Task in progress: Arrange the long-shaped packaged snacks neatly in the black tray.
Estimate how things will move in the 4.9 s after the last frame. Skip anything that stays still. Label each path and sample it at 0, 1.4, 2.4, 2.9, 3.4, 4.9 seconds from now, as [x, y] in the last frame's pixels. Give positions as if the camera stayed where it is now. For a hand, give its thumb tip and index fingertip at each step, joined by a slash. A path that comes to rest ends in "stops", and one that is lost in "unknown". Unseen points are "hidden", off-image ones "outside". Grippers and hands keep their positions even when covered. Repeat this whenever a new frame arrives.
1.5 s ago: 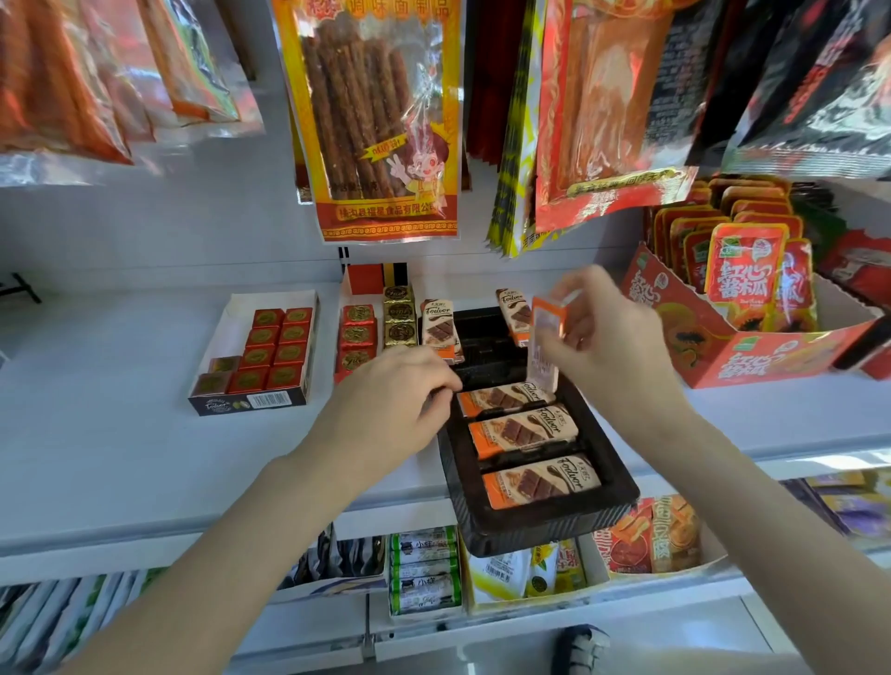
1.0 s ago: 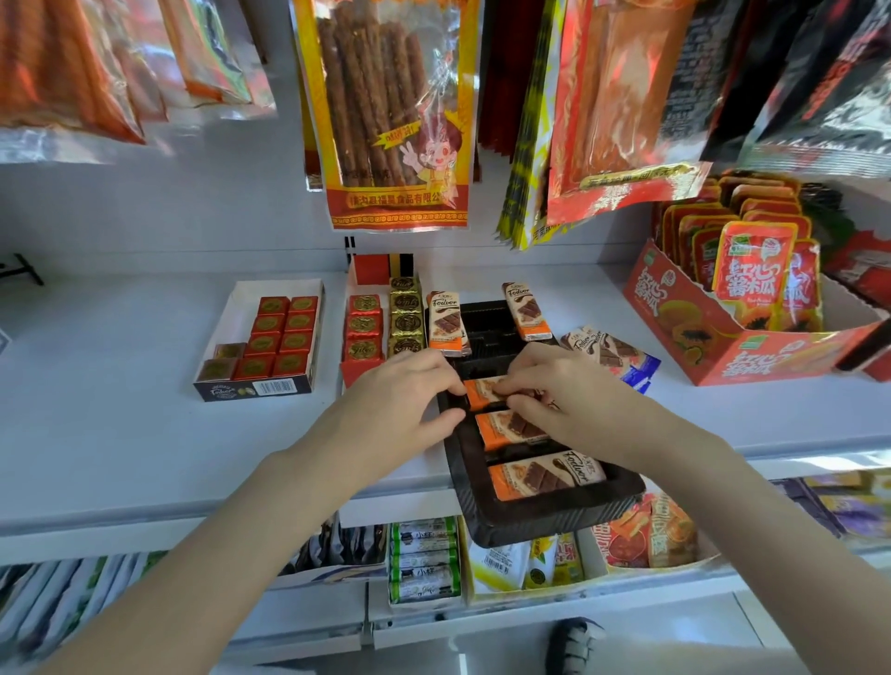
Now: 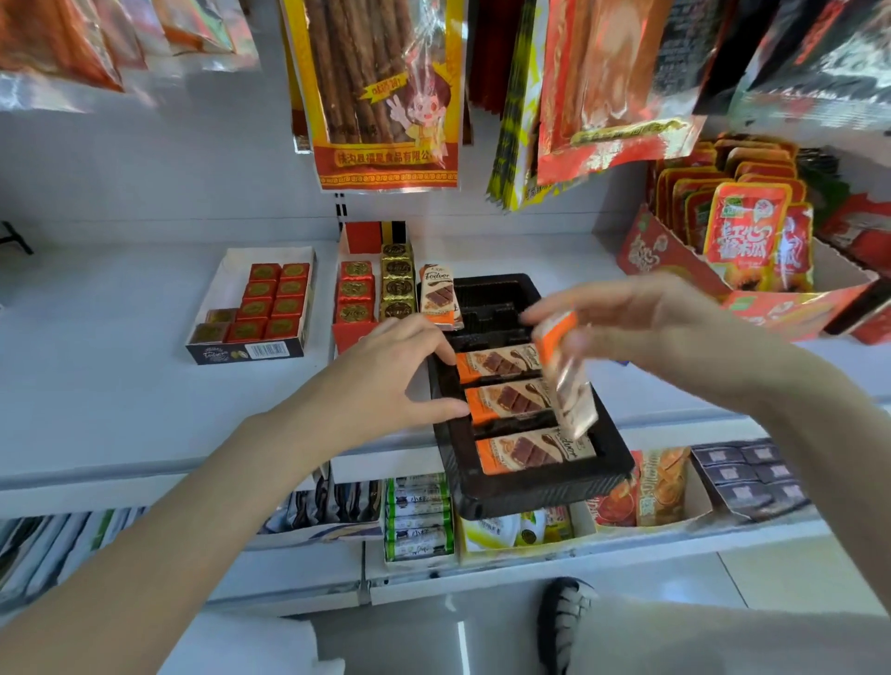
orange-ended chocolate bar: [564, 373] [493, 254] [461, 328] [461, 328] hidden hidden
orange-ended chocolate bar: [439, 296] [439, 296] [437, 299] [504, 293] [484, 319] [492, 334]
blue-ended chocolate bar: [606, 308] [606, 308] [606, 308] [606, 308] [606, 308] [492, 273]
right hand: [560, 344]/[526, 321] [497, 263]/[500, 244] [486, 310]/[417, 280] [500, 266]/[513, 264] [475, 309]/[474, 314] [498, 227]/[493, 226]

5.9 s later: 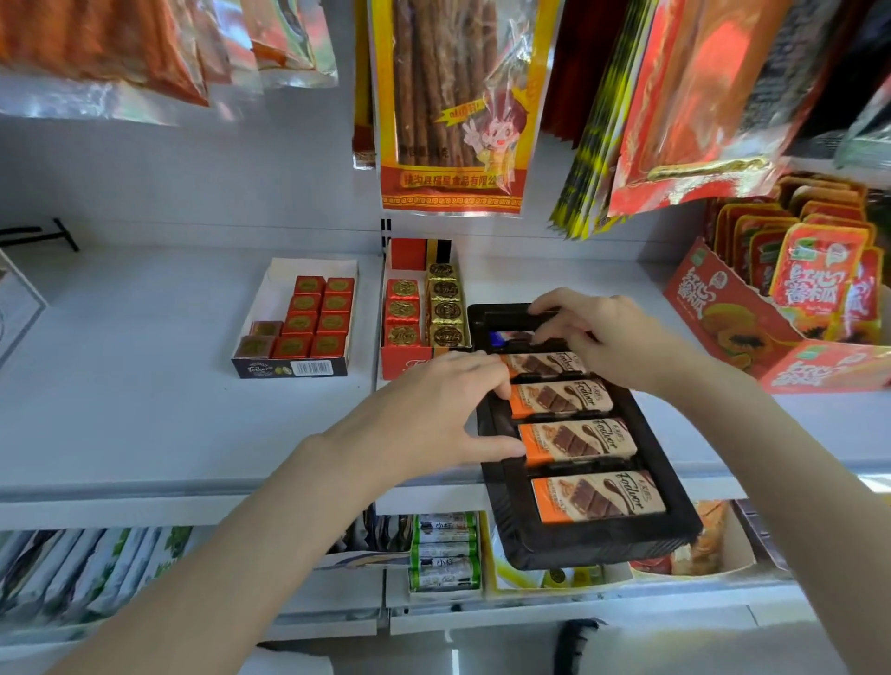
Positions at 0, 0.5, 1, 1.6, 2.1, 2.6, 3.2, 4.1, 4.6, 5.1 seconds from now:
black plastic tray: [574, 431] [576, 433] [577, 432] [575, 434] [574, 432] [575, 433] [576, 432] [576, 432] [584, 418] [567, 324]
blue-ended chocolate bar: hidden [646, 350] [624, 286] [507, 313] [510, 335] [534, 335] [534, 335] hidden hidden hidden
blue-ended chocolate bar: hidden [660, 358] [660, 358] [660, 358] [660, 358] [650, 356] [563, 308] [538, 328] stops
left hand: [533, 445]/[520, 392] [533, 445]/[525, 396] [533, 447]/[522, 397] [533, 443]/[520, 389] [532, 442]/[521, 390] [531, 446]/[523, 397] [530, 445]/[519, 394] [532, 438]/[524, 371] [570, 547]/[522, 381] [541, 391]/[517, 313]
right hand: [566, 326]/[528, 304] [646, 382]/[657, 365] [612, 288]/[627, 279] [506, 312]/[506, 292] [515, 329]/[516, 339] [650, 372]/[660, 343] [571, 306]/[550, 292] [598, 320]/[566, 303] [628, 525]/[625, 365] [599, 392]/[609, 293]

